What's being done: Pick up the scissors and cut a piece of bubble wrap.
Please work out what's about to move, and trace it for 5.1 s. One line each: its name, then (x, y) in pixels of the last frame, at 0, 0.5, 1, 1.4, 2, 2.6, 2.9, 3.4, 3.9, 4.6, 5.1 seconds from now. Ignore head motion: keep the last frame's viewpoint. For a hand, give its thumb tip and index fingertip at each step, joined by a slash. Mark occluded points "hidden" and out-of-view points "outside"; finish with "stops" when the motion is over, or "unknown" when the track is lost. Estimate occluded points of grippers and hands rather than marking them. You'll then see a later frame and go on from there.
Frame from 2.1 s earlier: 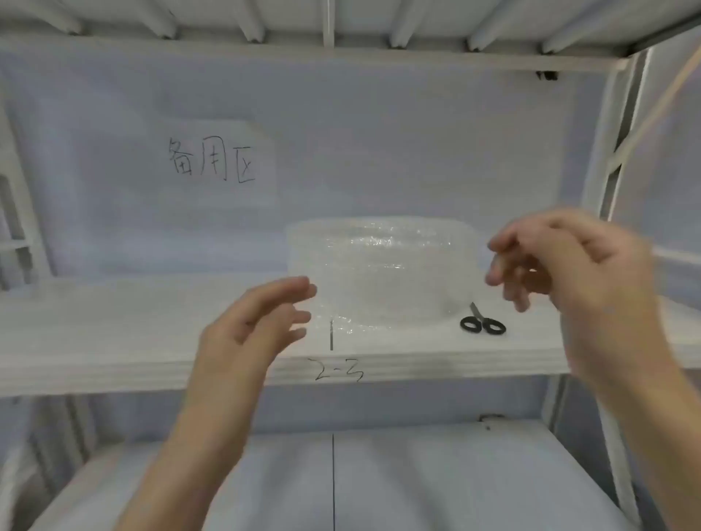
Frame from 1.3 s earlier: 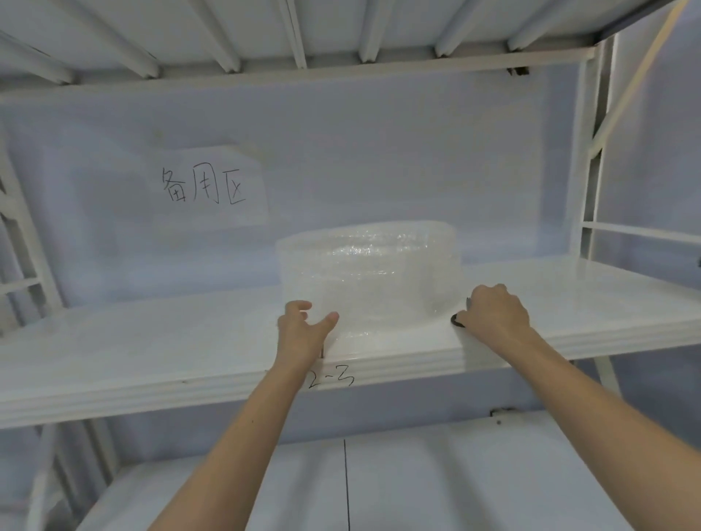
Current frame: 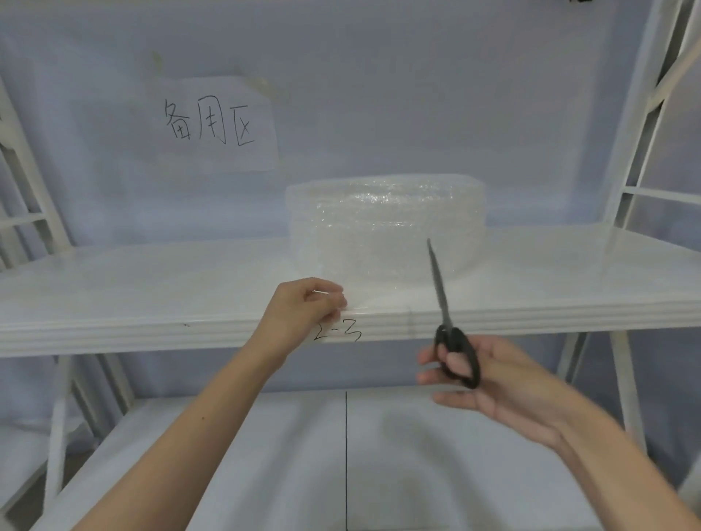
black-handled scissors: (448, 325) (368, 357) (355, 335) (358, 323) (352, 314) (353, 307) (352, 308) (351, 294) (350, 289) (350, 291) (346, 280)
left hand: (340, 298)/(343, 297) (332, 295)/(337, 303) (336, 295)/(338, 311) (337, 298)/(341, 314) (341, 303)/(346, 316) (340, 312)/(346, 309) (328, 260)/(337, 287) (341, 276)/(346, 289) (340, 273)/(348, 287) (331, 255)/(341, 272) (335, 261)/(340, 280)
right hand: (449, 379)/(424, 365) (363, 369)/(367, 407) (347, 343)/(350, 384) (349, 334)/(358, 368) (339, 324)/(352, 357) (342, 318)/(344, 347) (341, 319)/(347, 350) (341, 300)/(352, 335) (339, 298)/(346, 332) (337, 297)/(349, 337) (331, 285)/(339, 323)

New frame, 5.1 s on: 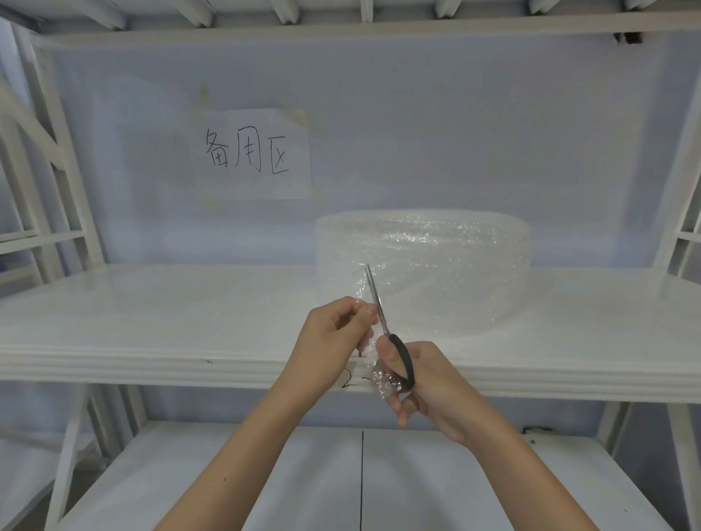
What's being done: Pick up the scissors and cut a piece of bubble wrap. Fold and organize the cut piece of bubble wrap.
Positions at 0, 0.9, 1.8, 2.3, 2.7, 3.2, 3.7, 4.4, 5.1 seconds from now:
black-handled scissors: (388, 333) (377, 300) (538, 290) (526, 305) (516, 333) stops
small piece of bubble wrap: hidden (357, 349) (356, 333) (353, 328) (330, 324) (290, 317) (260, 315) (260, 319) (253, 301)
left hand: (372, 306)/(376, 327) (347, 309)/(357, 325) (346, 297)/(361, 299) (347, 294)/(360, 297) (328, 295)/(342, 295) (289, 289)/(300, 281) (266, 298)/(276, 282) (245, 303)/(261, 274) (255, 307)/(260, 314)
right hand: (371, 337)/(375, 378) (357, 298)/(368, 347) (512, 294)/(514, 331) (522, 316)/(536, 335) (525, 304)/(540, 321) (293, 304)/(296, 307) (274, 299)/(267, 302) (265, 301)/(262, 298) (258, 278)/(256, 282)

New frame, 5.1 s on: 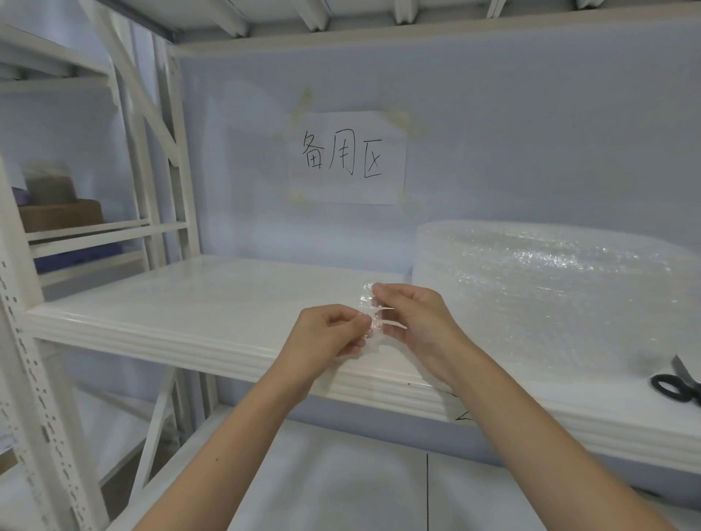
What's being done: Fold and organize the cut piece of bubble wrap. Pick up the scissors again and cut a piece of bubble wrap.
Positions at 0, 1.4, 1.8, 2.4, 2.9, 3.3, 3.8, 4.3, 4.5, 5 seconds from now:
black-handled scissors: (685, 384) (685, 384) (685, 384) (685, 384) outside outside outside (610, 499) (590, 477) (553, 438)
small piece of bubble wrap: (371, 313) (299, 315) (321, 323) stops
left hand: (367, 318)/(371, 327) (263, 312)/(273, 306) (302, 307)/(316, 307) (499, 343)/(482, 326) (517, 353)/(523, 355) (522, 363)/(525, 372) (546, 369)/(547, 377) (532, 373)/(534, 386) (541, 378)/(544, 388) (522, 379)/(530, 391)
right hand: (373, 288)/(368, 292) (319, 298)/(325, 305) (365, 306)/(355, 318) outside outside outside outside (635, 510)/outside (611, 488)/outside (554, 455)/(555, 496)

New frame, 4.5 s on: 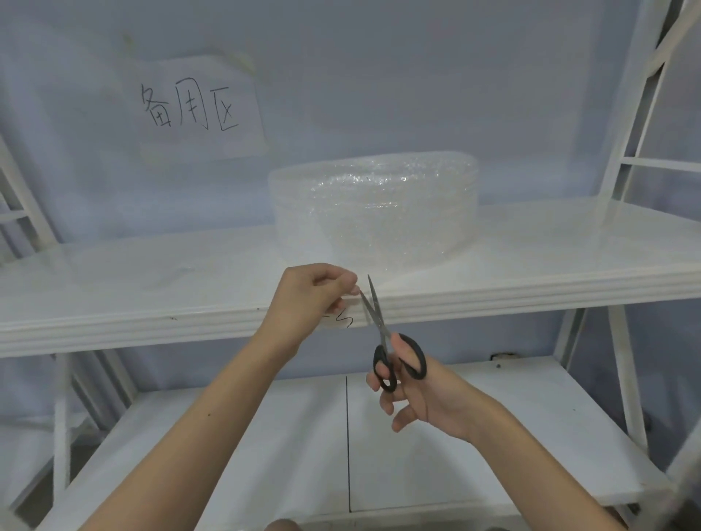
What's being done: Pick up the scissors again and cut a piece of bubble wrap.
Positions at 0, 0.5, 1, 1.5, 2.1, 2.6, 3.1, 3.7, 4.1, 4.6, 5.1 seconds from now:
black-handled scissors: (387, 336) (368, 318) (364, 311) (366, 310) (366, 289) (369, 291) (366, 288) (363, 275) (358, 263) (352, 249) (346, 230)
left hand: (351, 275)/(355, 282) (342, 280)/(346, 287) (341, 282)/(346, 289) (342, 284)/(347, 290) (349, 288)/(349, 295) (344, 246)/(348, 263) (345, 252)/(353, 271) (351, 259)/(356, 281) (352, 266)/(360, 288) (344, 261)/(346, 284) (345, 272)/(350, 292)
right hand: (384, 335)/(384, 380) (358, 327)/(363, 355) (363, 307)/(358, 348) (360, 311)/(374, 344) (356, 289)/(370, 325) (357, 295)/(375, 327) (353, 292)/(369, 328) (351, 280)/(366, 317) (344, 261)/(351, 305) (339, 249)/(353, 292) (335, 228)/(353, 273)

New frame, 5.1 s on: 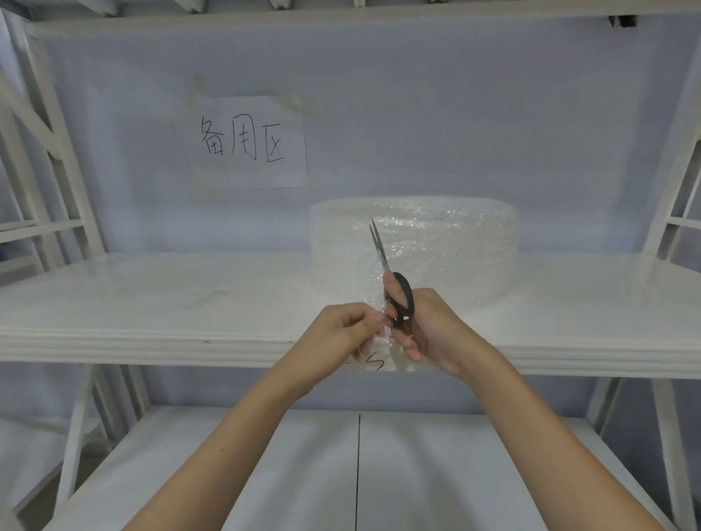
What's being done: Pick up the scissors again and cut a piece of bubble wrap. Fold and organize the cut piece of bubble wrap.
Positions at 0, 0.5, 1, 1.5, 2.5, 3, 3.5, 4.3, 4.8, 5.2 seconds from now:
black-handled scissors: (389, 275) (437, 258) (515, 300) (507, 304) (492, 313) stops
small piece of bubble wrap: (376, 316) (339, 300) (350, 301) (336, 309) (306, 314) (306, 322) (305, 317) (247, 301) (221, 298) (229, 299)
left hand: (383, 315)/(387, 336) (351, 302)/(364, 302) (351, 292)/(350, 283) (328, 287)/(341, 280) (287, 284)/(307, 283) (298, 294)/(305, 283) (297, 303)/(297, 283) (230, 306)/(231, 289) (175, 301)/(186, 291) (183, 297)/(196, 287)
right hand: (379, 272)/(392, 318) (413, 277)/(407, 281) (519, 298)/(533, 327) (468, 283)/(479, 309) (308, 297)/(305, 300) (308, 301)/(307, 307) (306, 292)/(301, 295) (248, 280)/(251, 275) (233, 284)/(237, 282) (269, 253)/(259, 259)

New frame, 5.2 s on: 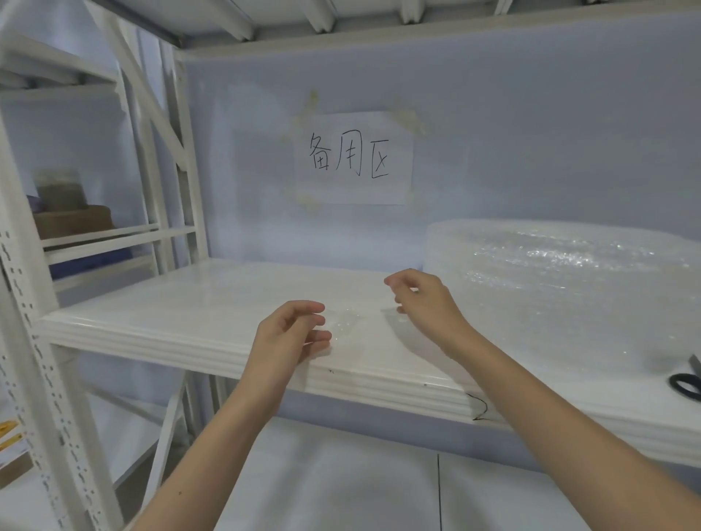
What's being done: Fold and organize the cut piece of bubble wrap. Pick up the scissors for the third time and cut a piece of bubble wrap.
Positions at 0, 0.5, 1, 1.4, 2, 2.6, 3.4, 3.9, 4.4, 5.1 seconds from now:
black-handled scissors: (690, 381) (690, 381) outside outside outside (655, 485) (599, 434) (604, 428) (601, 423) (610, 420)
left hand: (311, 320)/(325, 311) (470, 342)/(481, 338) (555, 360)/(543, 357) (571, 369)/(575, 379) (637, 367)/(647, 382) (546, 374)/(554, 392) (555, 374)/(556, 385) (554, 371)/(556, 382) (556, 372)/(557, 383) (577, 393)/(573, 403)
right hand: (396, 279)/(383, 284) (699, 354)/outside (697, 387)/outside outside outside (652, 501)/outside (612, 440)/(611, 494) (613, 430)/(613, 478) (612, 430)/(613, 477) (622, 423)/(624, 477)

